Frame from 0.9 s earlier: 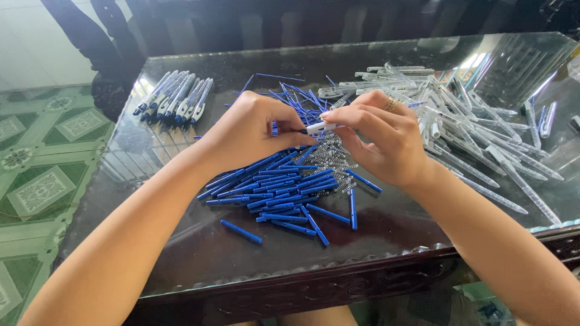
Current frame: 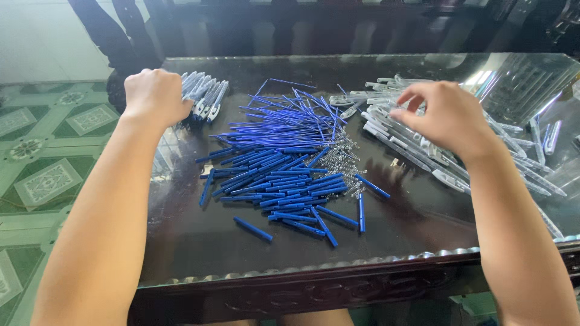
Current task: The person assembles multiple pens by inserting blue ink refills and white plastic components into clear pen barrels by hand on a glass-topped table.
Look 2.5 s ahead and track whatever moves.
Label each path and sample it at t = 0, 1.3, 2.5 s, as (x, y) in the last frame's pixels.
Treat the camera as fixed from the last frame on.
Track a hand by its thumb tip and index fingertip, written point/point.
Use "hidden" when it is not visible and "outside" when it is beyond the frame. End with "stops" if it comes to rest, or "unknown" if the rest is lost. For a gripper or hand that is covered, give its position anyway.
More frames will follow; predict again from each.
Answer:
clear pen barrel with white clip: hidden (371, 127) (360, 140)
left hand: (192, 101)/(169, 104) (323, 159)/(323, 156) (326, 145)/(330, 139)
right hand: (389, 112)/(398, 107) (368, 133)/(366, 134) (343, 152)/(342, 148)

